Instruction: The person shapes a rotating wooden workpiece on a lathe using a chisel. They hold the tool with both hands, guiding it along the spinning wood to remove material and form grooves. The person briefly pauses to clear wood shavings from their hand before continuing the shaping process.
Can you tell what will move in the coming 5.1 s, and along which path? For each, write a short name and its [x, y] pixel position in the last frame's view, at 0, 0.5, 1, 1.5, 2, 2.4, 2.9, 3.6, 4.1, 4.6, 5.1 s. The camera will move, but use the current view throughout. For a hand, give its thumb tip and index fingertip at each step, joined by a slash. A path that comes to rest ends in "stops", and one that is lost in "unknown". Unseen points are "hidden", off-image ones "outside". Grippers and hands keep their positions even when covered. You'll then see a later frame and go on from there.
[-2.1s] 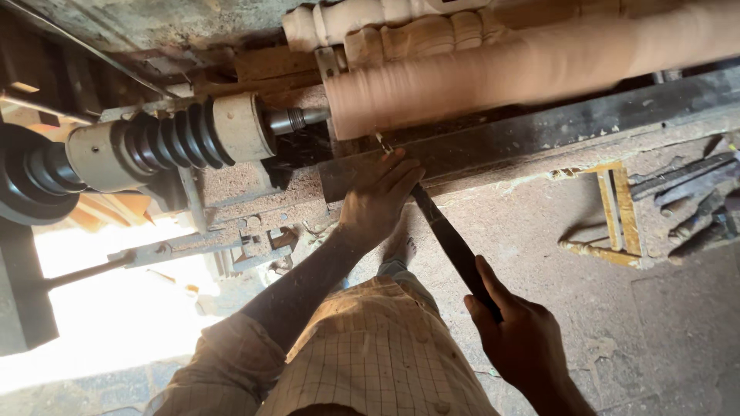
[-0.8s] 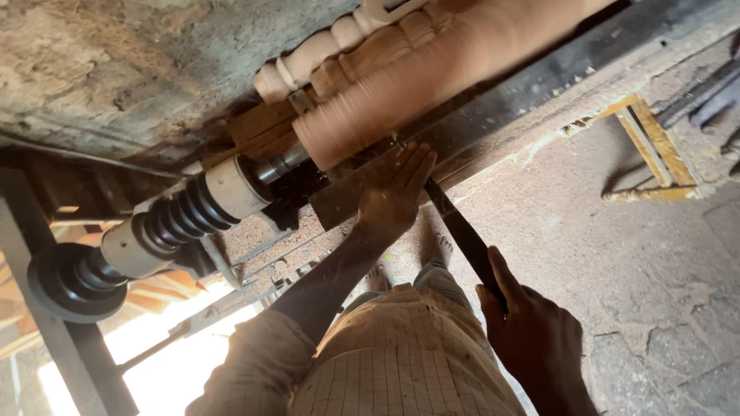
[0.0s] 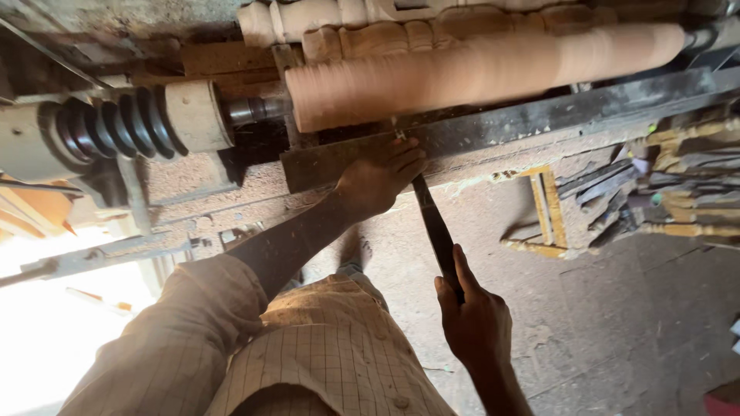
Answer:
long dark turning chisel: [431, 216] [440, 202] [442, 215] [431, 217] [457, 206] [456, 213] [453, 216] [443, 197] [459, 206] [442, 209] [457, 214]
left hand: [407, 171]/[423, 160] [404, 170]/[409, 151] [414, 168]/[433, 151] [404, 175]/[431, 160] [429, 169]/[445, 150] [438, 165]/[460, 147] [428, 168]/[443, 158] [408, 165]/[413, 144] [425, 162]/[445, 141] [441, 160]/[460, 139] [423, 168]/[445, 155]
right hand: [439, 280]/[461, 248] [474, 254]/[480, 217] [456, 274]/[475, 241] [440, 281]/[461, 250] [477, 264]/[491, 227] [456, 267]/[482, 238] [462, 275]/[480, 239] [477, 249]/[477, 208] [474, 263]/[486, 225] [427, 261]/[458, 235] [466, 274]/[485, 238]

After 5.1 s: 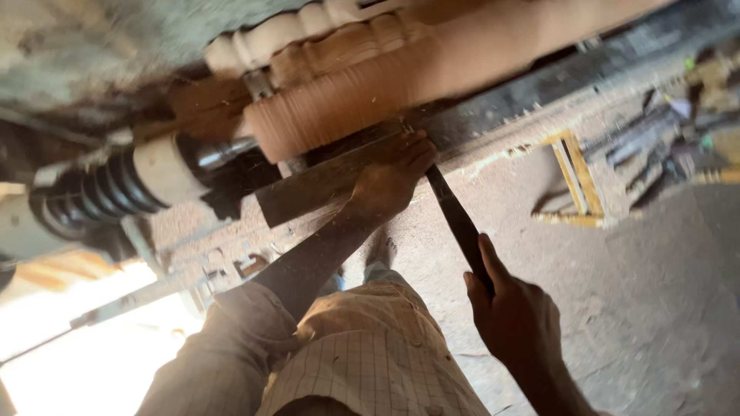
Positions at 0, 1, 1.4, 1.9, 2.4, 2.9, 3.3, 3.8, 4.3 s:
long dark turning chisel: [453, 213] [417, 202] [411, 211] [406, 214] [397, 205] [385, 225] [380, 233] [388, 213] [400, 204]
left hand: [414, 169]/[434, 151] [373, 170]/[376, 159] [370, 178]/[371, 158] [367, 176]/[371, 160] [352, 176]/[350, 156] [338, 182]/[351, 168] [341, 188]/[352, 171] [336, 177]/[340, 164] [350, 170]/[350, 149]
right hand: [468, 277]/[486, 234] [463, 252]/[459, 208] [453, 264]/[451, 218] [446, 272]/[448, 227] [446, 253]/[441, 211] [422, 287]/[428, 240] [409, 303]/[419, 256] [436, 268]/[432, 222] [445, 256]/[443, 210]

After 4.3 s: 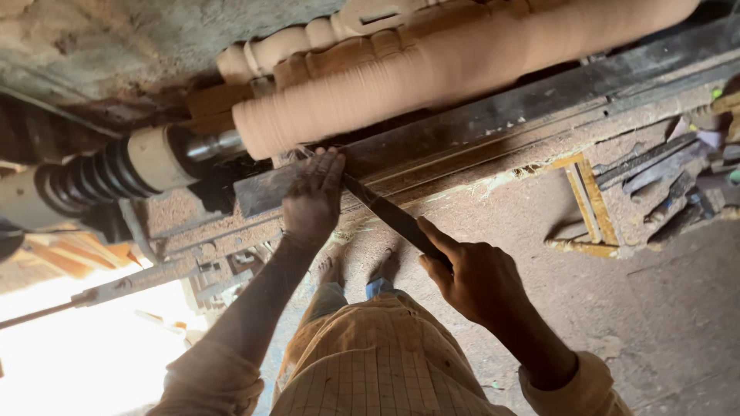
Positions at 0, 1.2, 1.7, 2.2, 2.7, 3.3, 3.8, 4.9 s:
long dark turning chisel: [383, 209] [412, 226] [394, 228] [389, 216] [431, 199] [433, 216] [432, 218] [453, 208]
left hand: [339, 174]/[339, 153] [385, 183]/[406, 167] [361, 182]/[373, 173] [344, 178]/[349, 161] [386, 155]/[399, 141] [409, 162]/[433, 139] [398, 176]/[417, 159] [432, 155]/[447, 141]
right hand: [420, 263]/[422, 217] [414, 296]/[443, 253] [418, 295]/[432, 249] [423, 271]/[425, 223] [466, 253]/[470, 210] [428, 272]/[456, 239] [441, 283]/[463, 241] [463, 275]/[486, 232]

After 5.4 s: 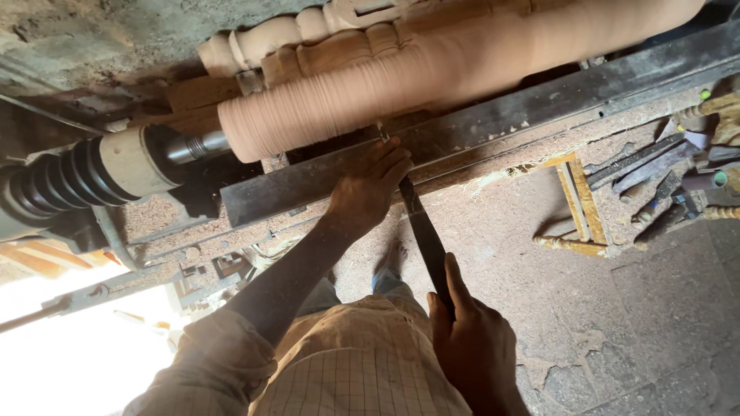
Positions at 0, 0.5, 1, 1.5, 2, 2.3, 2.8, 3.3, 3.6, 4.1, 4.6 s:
long dark turning chisel: [420, 224] [401, 226] [389, 209] [448, 207] [422, 234] [408, 235] [412, 206] [418, 230] [396, 236] [396, 227] [378, 213]
left hand: [389, 178]/[408, 161] [365, 180]/[372, 167] [338, 177]/[338, 158] [392, 169]/[408, 146] [390, 181]/[409, 167] [362, 188]/[385, 174] [361, 178]/[361, 159] [381, 180]/[401, 161] [363, 188]/[374, 175] [347, 185]/[353, 167] [337, 188]/[325, 163]
right hand: [432, 298]/[453, 252] [429, 296]/[443, 248] [432, 262]/[427, 212] [483, 265]/[490, 223] [426, 312]/[456, 272] [424, 311]/[446, 260] [461, 260]/[459, 216] [434, 304]/[457, 259] [415, 314]/[434, 263] [429, 291]/[436, 238] [428, 268]/[421, 219]

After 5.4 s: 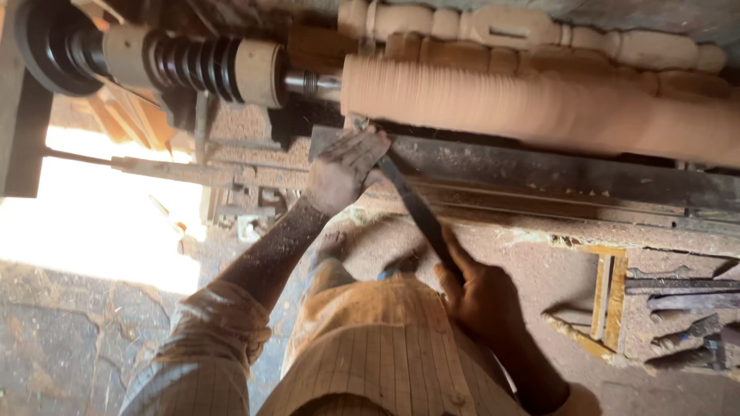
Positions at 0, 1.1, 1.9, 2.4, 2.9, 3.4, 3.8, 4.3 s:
long dark turning chisel: [417, 209] [467, 219] [440, 235] [443, 233] [493, 320] [565, 359] outside [679, 356]
left hand: [393, 176]/[390, 140] [440, 169]/[452, 147] [423, 174]/[445, 162] [425, 171]/[445, 154] [298, 303]/[283, 288] [419, 258]/[408, 242] [477, 259]/[465, 244] [483, 308]/[463, 297]
right hand: [440, 268]/[450, 225] [485, 282]/[503, 246] [436, 310]/[466, 279] [444, 298]/[470, 262] [501, 384]/[519, 361] [551, 409]/[567, 405] outside [665, 350]/[673, 357]

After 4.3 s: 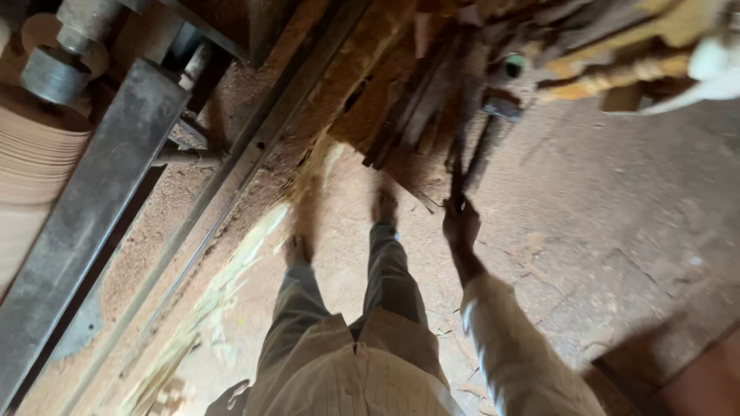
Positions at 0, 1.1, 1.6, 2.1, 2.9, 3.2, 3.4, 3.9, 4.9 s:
wide flat chisel with blue band: hidden hidden [276, 215] [215, 216] [192, 208] [216, 198] [239, 194] [240, 181] [176, 217]
left hand: [260, 366]/[258, 356] [314, 370]/[305, 362] [255, 316]/[228, 296] [194, 219]/[172, 194] [195, 221]/[148, 203] [203, 221]/[154, 200] [222, 228]/[189, 203] [229, 197]/[213, 185] [182, 228]/[132, 210]
right hand: [439, 188]/[459, 176] [462, 175]/[471, 184] [332, 272]/[326, 236] [267, 260]/[226, 207] [256, 243]/[212, 189] [286, 220]/[243, 180] [297, 212]/[259, 176] [287, 184]/[277, 155] [232, 253]/[203, 199]

